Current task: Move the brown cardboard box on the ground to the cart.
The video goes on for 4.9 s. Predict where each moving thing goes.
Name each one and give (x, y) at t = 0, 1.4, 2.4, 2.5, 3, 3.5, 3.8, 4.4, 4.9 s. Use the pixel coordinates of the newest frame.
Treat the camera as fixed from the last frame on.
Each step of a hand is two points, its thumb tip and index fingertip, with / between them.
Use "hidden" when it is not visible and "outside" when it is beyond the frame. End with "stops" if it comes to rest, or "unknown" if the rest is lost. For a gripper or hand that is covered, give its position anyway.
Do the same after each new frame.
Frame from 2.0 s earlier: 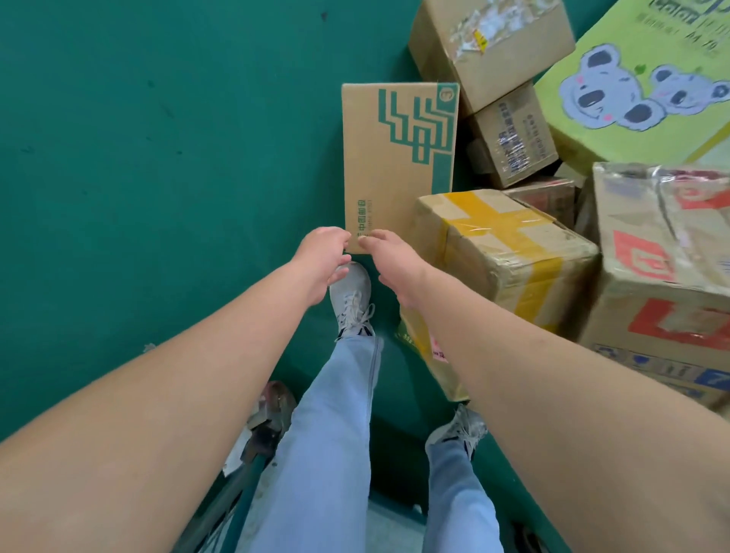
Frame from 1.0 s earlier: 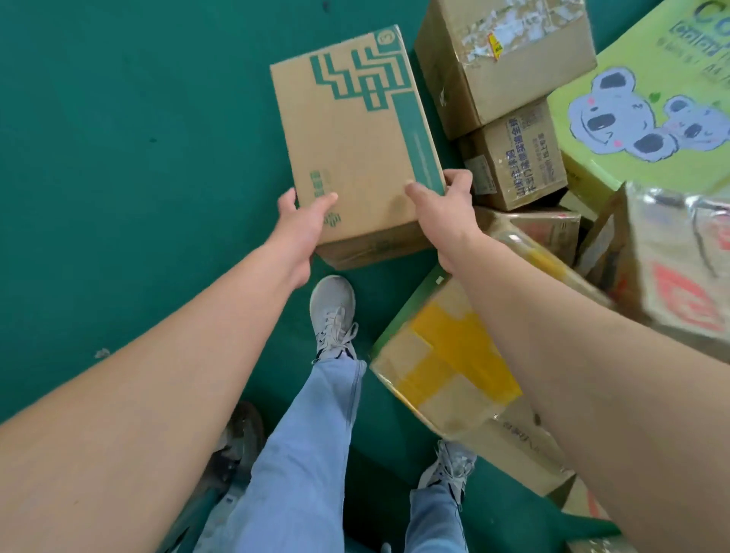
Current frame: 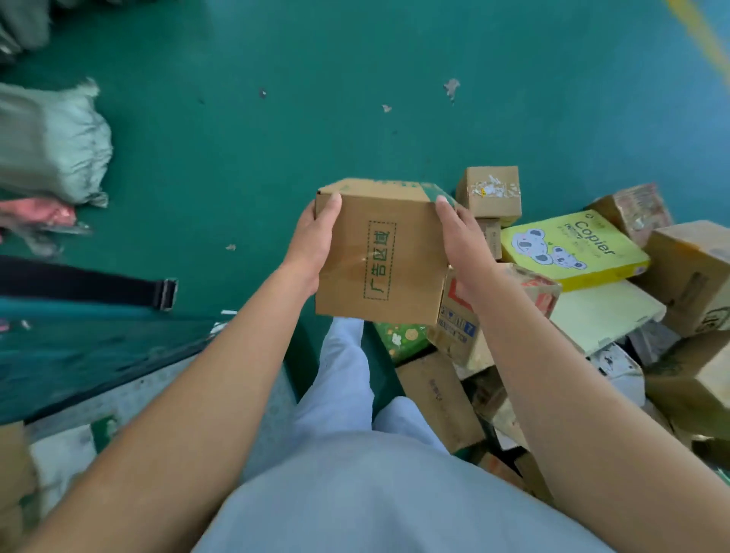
brown postal box with green print: (382, 251) (38, 551) (38, 476) (39, 469) (78, 434) (92, 430) stops
left hand: (337, 191)/(345, 202) outside (23, 447)/outside (36, 438)/(4, 451) (110, 436)/(114, 439) (130, 443)/(134, 446) (96, 512)/(105, 517) outside outside
right hand: (439, 193)/(445, 203) (75, 488)/(126, 467) (77, 408)/(92, 418) (76, 404)/(94, 417) (91, 412)/(122, 402) (103, 422)/(127, 410) (57, 491)/(90, 479) outside outside

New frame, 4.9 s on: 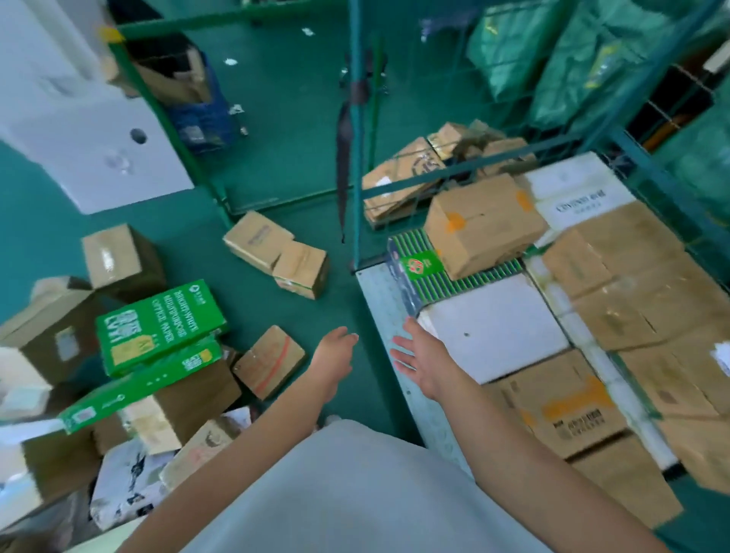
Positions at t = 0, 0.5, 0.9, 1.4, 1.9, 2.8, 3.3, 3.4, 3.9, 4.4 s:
brown postal box with QR code and clear tape: (182, 405) (182, 405) (182, 405) (182, 405) (182, 405) (182, 405) (165, 413) (164, 414) (158, 409) (130, 424)
left hand: (355, 340)/(348, 330) (226, 349)/(223, 341) (167, 369)/(168, 363) (150, 349)/(152, 353) (155, 356)/(159, 367) (169, 421)/(174, 434) (157, 432)/(169, 442) (152, 430)/(167, 448) (142, 431)/(160, 442) (101, 451)/(136, 463)
right hand: (406, 320)/(400, 329) (253, 314)/(262, 321) (191, 314)/(204, 322) (169, 286)/(184, 297) (169, 301)/(183, 311) (161, 402)/(161, 392) (147, 397)/(144, 378) (146, 401)/(137, 386) (135, 402)/(142, 378) (86, 413)/(96, 388)

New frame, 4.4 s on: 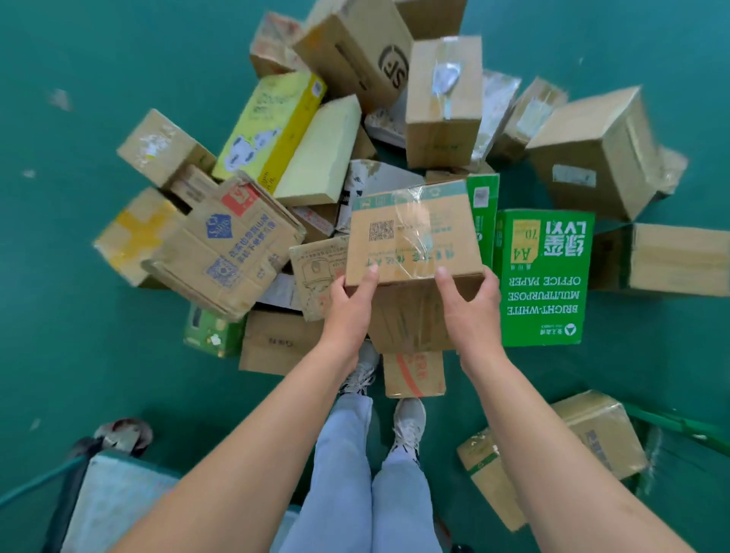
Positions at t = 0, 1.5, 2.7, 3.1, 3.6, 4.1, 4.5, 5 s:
brown postal box with QR code and clear tape: (414, 260) outside outside outside outside outside outside outside
left hand: (376, 264)/(350, 272) outside outside outside outside outside outside outside

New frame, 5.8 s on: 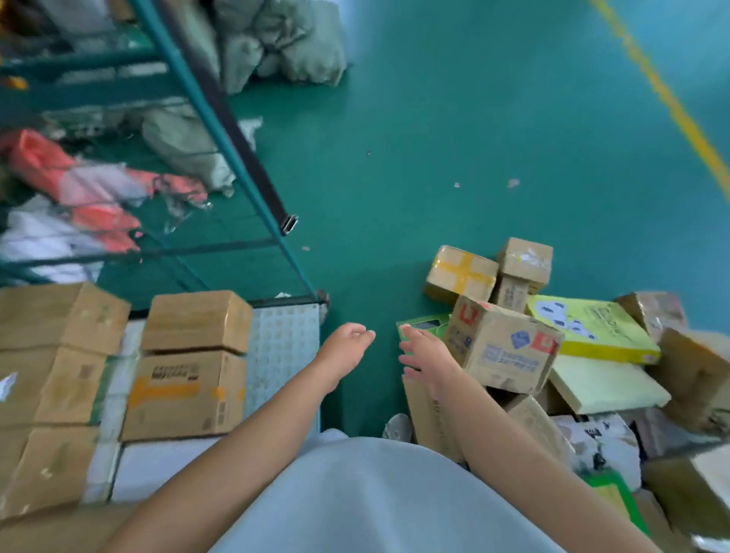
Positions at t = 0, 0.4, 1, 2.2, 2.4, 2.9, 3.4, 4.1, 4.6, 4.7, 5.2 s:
Sam's Club cardboard box: (503, 345) (503, 345) (503, 345) (501, 345) (491, 342) (459, 325) (403, 333) (239, 385) (112, 496) (90, 529) outside
left hand: (374, 332)/(368, 331) (471, 339)/(459, 334) (508, 340)/(498, 332) (482, 322)/(485, 311) (478, 317)/(479, 308) (460, 288)/(450, 287) (370, 278)/(362, 289) (130, 432)/(135, 438) outside outside outside
right hand: (404, 326)/(403, 333) (511, 354)/(500, 357) (534, 385)/(519, 388) (472, 366)/(469, 372) (473, 365)/(467, 370) (499, 346)/(502, 356) (466, 292)/(471, 300) (238, 344)/(256, 348) (49, 492)/(96, 475) (8, 534)/(58, 511) outside

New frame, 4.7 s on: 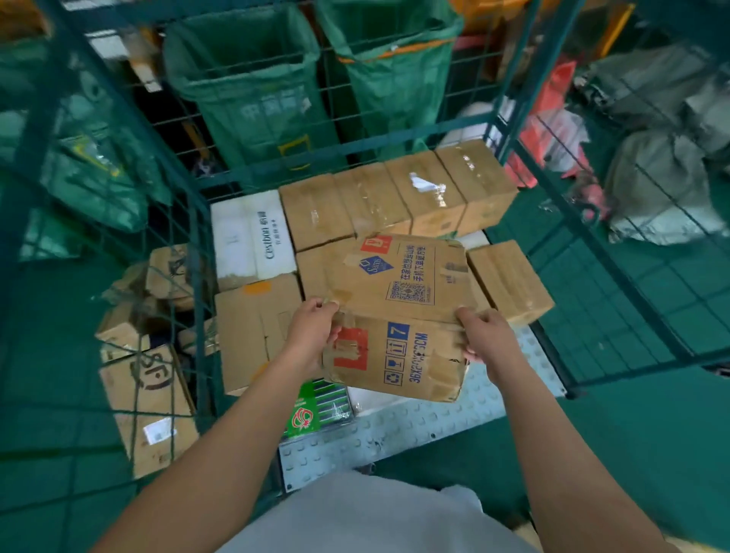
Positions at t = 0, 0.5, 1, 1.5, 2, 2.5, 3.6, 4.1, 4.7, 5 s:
Sam's Club cardboard box: (397, 315) (319, 294) (267, 265) (240, 226) (239, 225) (237, 228) (237, 228) hidden hidden hidden
left hand: (332, 304)/(335, 309) (244, 302)/(250, 307) (200, 279)/(205, 283) (214, 250)/(192, 242) (230, 253)/(213, 244) (271, 284)/(257, 273) (594, 465)/(579, 427) outside outside outside
right hand: (458, 306)/(465, 323) (365, 275)/(376, 284) (299, 243)/(307, 244) (260, 237)/(271, 221) (260, 241)/(268, 230) (298, 285)/(306, 272) (647, 503)/(644, 484) outside outside outside

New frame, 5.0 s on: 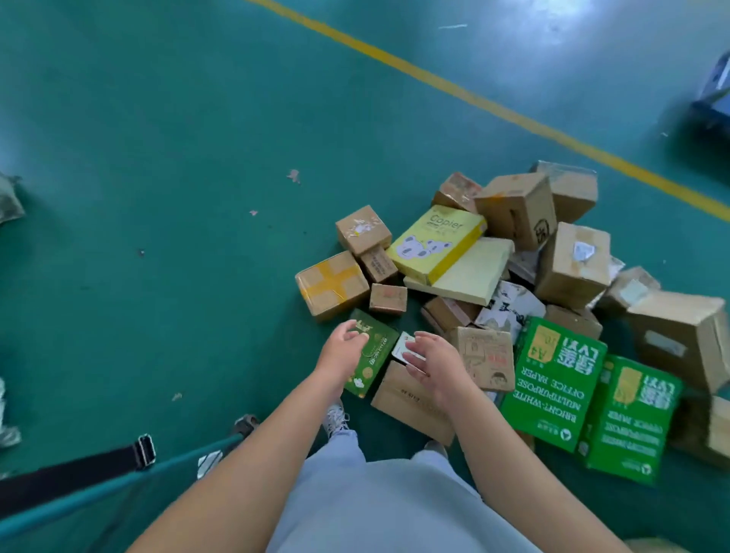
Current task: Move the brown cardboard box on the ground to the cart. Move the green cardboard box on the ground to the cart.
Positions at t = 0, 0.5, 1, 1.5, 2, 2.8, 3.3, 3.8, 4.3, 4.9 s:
left hand: (364, 332)/(356, 319) (414, 330)/(407, 315) (413, 303)/(406, 290) (293, 225)/(296, 222) (268, 191)/(275, 192) (395, 141)/(400, 141) (471, 111)/(473, 113) (505, 144)/(507, 150) (494, 176)/(487, 184) (512, 159)/(496, 165)
right hand: (416, 346)/(414, 336) (468, 346)/(462, 338) (472, 317)/(468, 310) (336, 239)/(335, 236) (298, 217)/(300, 217) (409, 185)/(411, 182) (484, 144)/(484, 145) (516, 154)/(515, 157) (519, 185)/(537, 190) (526, 176)/(530, 197)

